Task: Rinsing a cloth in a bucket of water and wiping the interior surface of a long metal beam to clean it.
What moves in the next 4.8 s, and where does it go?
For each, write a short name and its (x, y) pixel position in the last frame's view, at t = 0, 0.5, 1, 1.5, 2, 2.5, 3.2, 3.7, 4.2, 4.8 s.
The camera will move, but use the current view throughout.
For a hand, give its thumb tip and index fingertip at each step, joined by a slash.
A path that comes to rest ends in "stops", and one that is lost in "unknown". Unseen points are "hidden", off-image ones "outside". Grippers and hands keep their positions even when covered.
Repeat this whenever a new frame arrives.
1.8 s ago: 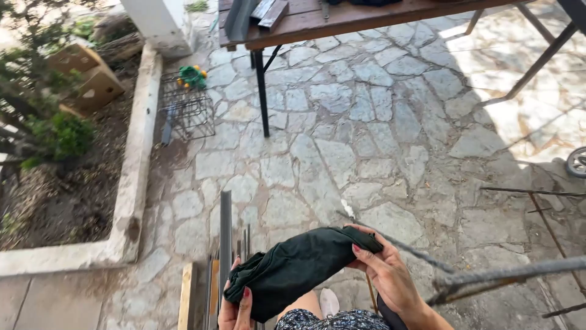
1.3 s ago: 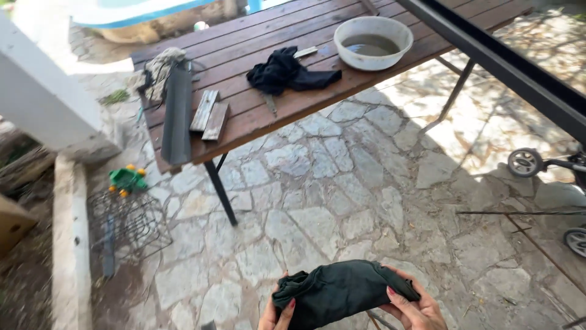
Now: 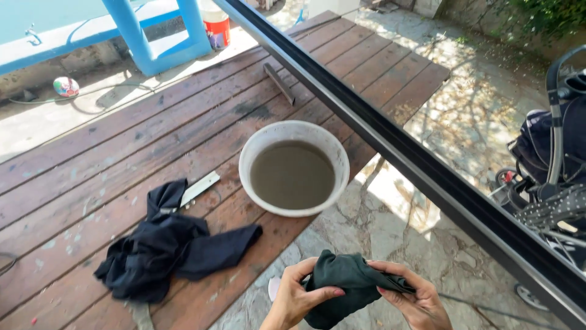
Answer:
dark green cloth: (346, 284) (304, 142) (296, 121) (275, 134) (283, 170) (285, 184) (284, 116) (289, 126) (284, 160) (283, 163)
left hand: (346, 287)/(337, 273) (291, 136)/(288, 127) (278, 103)/(278, 101) (258, 132)/(244, 109) (277, 164)/(266, 155) (273, 180)/(266, 164) (278, 126)/(269, 123) (270, 115)/(256, 109) (279, 157)/(275, 160) (282, 163)/(272, 160)
right hand: (381, 284)/(370, 261) (327, 154)/(329, 135) (307, 142)/(298, 119) (317, 104)/(309, 101) (284, 167)/(279, 154) (289, 170)/(280, 161) (291, 81)/(284, 79) (301, 96)/(297, 99) (287, 161)/(288, 154) (289, 160)/(286, 153)

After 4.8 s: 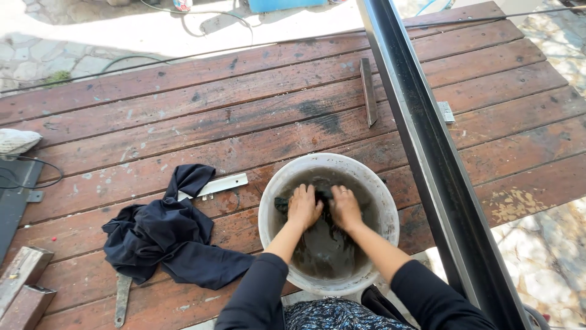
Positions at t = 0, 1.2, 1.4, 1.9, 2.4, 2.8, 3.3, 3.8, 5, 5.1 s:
dark green cloth: (323, 200) (322, 199) (322, 201) (323, 178) (352, 149) (338, 180) (343, 197) (325, 191) (316, 211) (319, 210)
left hand: (321, 201)/(312, 191) (320, 208)/(317, 189) (319, 213)/(314, 200) (304, 152)/(300, 149) (364, 183)/(340, 113) (311, 171)/(320, 157) (338, 198)/(341, 147) (343, 216)/(338, 197) (326, 227)/(321, 205) (325, 223)/(316, 201)
right hand: (333, 198)/(334, 188) (329, 205)/(322, 187) (331, 205)/(322, 187) (367, 160)/(359, 147) (382, 127)/(381, 115) (388, 202)/(373, 185) (343, 193)/(330, 161) (336, 179)/(316, 160) (335, 207)/(306, 175) (331, 217)/(314, 171)

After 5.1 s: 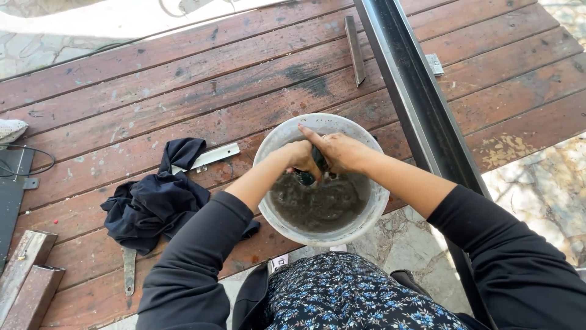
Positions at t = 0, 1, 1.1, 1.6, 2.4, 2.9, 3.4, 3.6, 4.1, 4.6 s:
dark green cloth: (311, 168) (336, 166) (347, 175) (346, 182) (334, 181) (341, 178) (338, 175) (335, 185) (327, 193) (324, 193)
left hand: (319, 180)/(308, 162) (345, 176)/(347, 177) (354, 183)/(356, 191) (363, 190)/(354, 194) (357, 189)/(325, 166) (343, 192)/(353, 193) (352, 185)/(332, 200) (351, 193)/(335, 203) (342, 197)/(326, 207) (338, 198)/(323, 204)
right hand: (323, 172)/(302, 128) (338, 93)/(307, 107) (352, 97)/(295, 121) (333, 146)/(320, 147) (318, 138)/(320, 136) (347, 100)/(304, 125) (330, 133)/(306, 150) (318, 152)/(304, 163) (312, 161)/(302, 159) (311, 158)/(302, 160)

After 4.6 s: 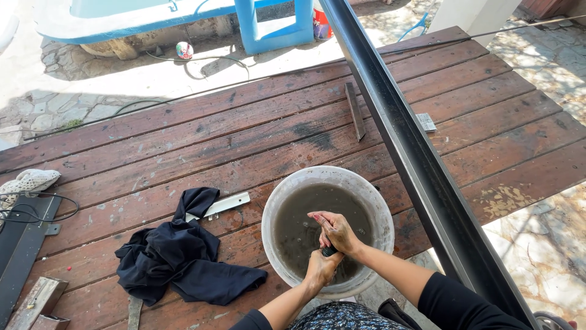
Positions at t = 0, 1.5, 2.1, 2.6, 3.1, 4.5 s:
dark green cloth: (329, 249) (332, 258) outside outside outside hidden
left hand: (343, 254)/(328, 261) (346, 282)/(328, 227) outside outside outside unknown
right hand: (316, 216)/(307, 216) (335, 230)/(338, 218) outside outside unknown

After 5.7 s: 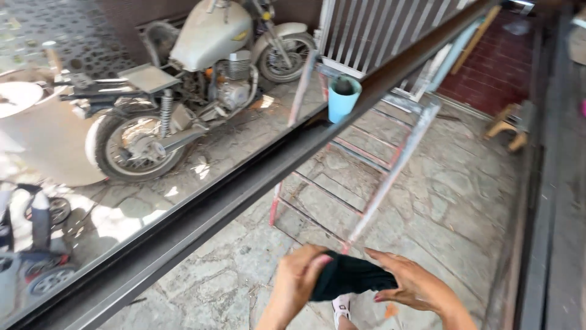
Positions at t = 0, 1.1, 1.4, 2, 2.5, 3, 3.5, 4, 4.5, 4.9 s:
dark green cloth: (348, 276) (343, 190) (363, 187) (358, 188) (300, 233) (291, 267) (301, 212) (240, 186) (187, 231) outside
left hand: (329, 258)/(333, 253) (314, 224)/(317, 227) (348, 221)/(346, 210) (312, 229)/(300, 214) (284, 250)/(288, 243) (273, 313)/(274, 326) (290, 291)/(291, 283) (212, 316)/(211, 310) (207, 323)/(206, 318) outside
right hand: (373, 296)/(365, 253) (366, 155)/(344, 166) (375, 145)/(355, 161) (377, 134)/(351, 151) (339, 198)/(323, 202) (327, 202)/(321, 189) (268, 128)/(270, 100) (221, 228)/(200, 184) (156, 287)/(114, 238) outside

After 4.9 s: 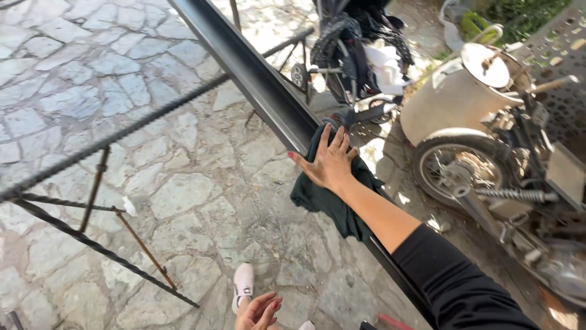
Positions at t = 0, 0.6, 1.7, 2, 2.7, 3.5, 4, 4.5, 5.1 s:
dark green cloth: (334, 182) (255, 92) outside outside outside outside outside outside outside
left hand: (275, 301)/(275, 296) (227, 233)/(226, 225) outside outside outside outside outside outside outside
right hand: (290, 154)/(330, 124) (217, 65)/(258, 47) outside outside outside outside outside outside outside

